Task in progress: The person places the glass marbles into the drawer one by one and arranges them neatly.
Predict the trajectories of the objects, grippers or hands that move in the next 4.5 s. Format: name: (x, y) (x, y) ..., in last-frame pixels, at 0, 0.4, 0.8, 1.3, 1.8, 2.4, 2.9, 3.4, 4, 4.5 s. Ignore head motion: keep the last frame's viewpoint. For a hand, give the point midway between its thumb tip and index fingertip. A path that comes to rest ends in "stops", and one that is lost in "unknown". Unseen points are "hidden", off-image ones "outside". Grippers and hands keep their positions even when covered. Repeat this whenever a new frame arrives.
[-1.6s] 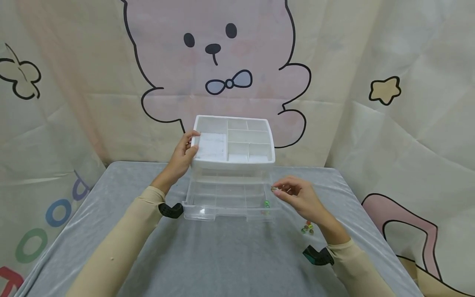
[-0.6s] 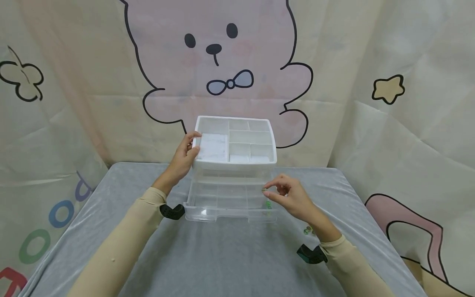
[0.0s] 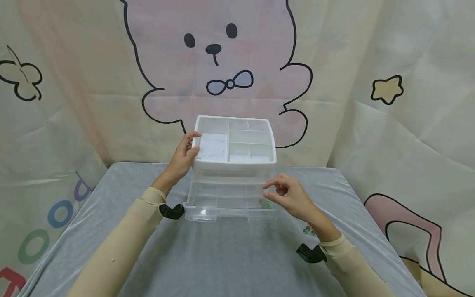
right hand: (267, 193) (270, 192) (277, 191) (285, 193) (293, 200) (302, 213) (313, 220) stops

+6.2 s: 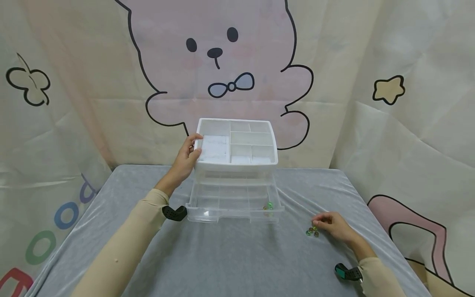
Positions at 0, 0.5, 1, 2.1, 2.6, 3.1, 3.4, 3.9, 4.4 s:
red-swirl glass marble: (314, 223) (315, 222) (316, 220) (307, 207) (301, 205) (294, 200) (290, 199) (285, 196) (278, 196)
right hand: (317, 224) (318, 224) (320, 222) (312, 209) (306, 207) (299, 203) (296, 201) (290, 199) (283, 199)

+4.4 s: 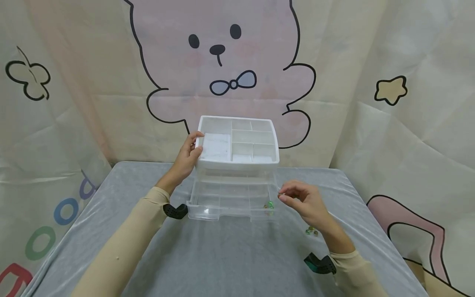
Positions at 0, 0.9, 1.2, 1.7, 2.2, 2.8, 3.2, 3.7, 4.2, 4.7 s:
red-swirl glass marble: (279, 196) (265, 197) (263, 198) hidden hidden hidden hidden hidden hidden hidden
right hand: (284, 198) (269, 198) (267, 199) (273, 194) (285, 193) (300, 202) (303, 208) (311, 214) (318, 223) (317, 227)

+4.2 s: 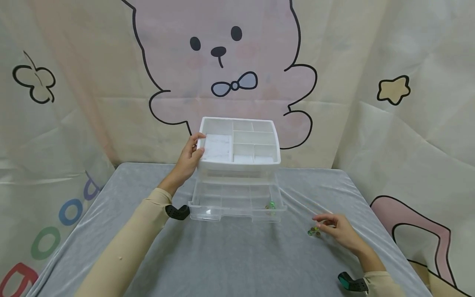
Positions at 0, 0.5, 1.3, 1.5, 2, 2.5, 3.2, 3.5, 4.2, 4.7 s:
yellow-swirl glass marble: (317, 229) hidden hidden hidden (315, 227) (316, 224) (314, 215) (311, 212) (302, 204) (297, 196)
right hand: (319, 223) (319, 227) (318, 228) (318, 228) (318, 229) (320, 225) (319, 217) (315, 215) (306, 207) (301, 199)

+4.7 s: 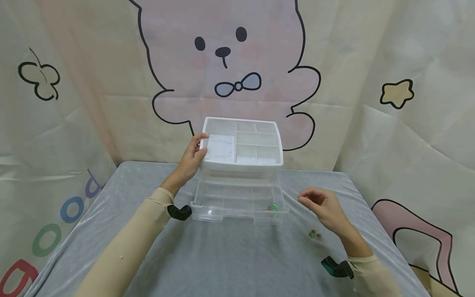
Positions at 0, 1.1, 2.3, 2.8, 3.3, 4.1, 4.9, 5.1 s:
yellow-swirl glass marble: (300, 198) (276, 194) (265, 198) (258, 214) stops
right hand: (304, 201) (280, 195) (268, 200) (273, 196) (286, 194) (298, 198) (309, 211) (312, 215)

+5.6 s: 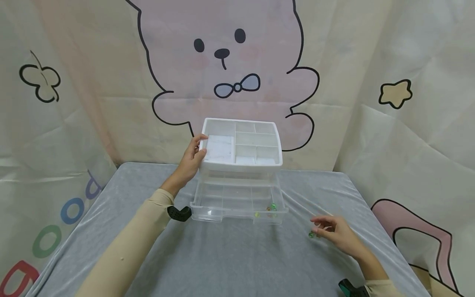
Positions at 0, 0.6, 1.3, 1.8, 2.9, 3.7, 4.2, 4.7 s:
amber-swirl glass marble: (318, 236) (318, 236) (319, 236) (319, 235) (322, 231) (316, 225) (311, 223) (307, 218)
right hand: (316, 227) (322, 236) (322, 238) (323, 237) (325, 233) (320, 228) (314, 226) (310, 222)

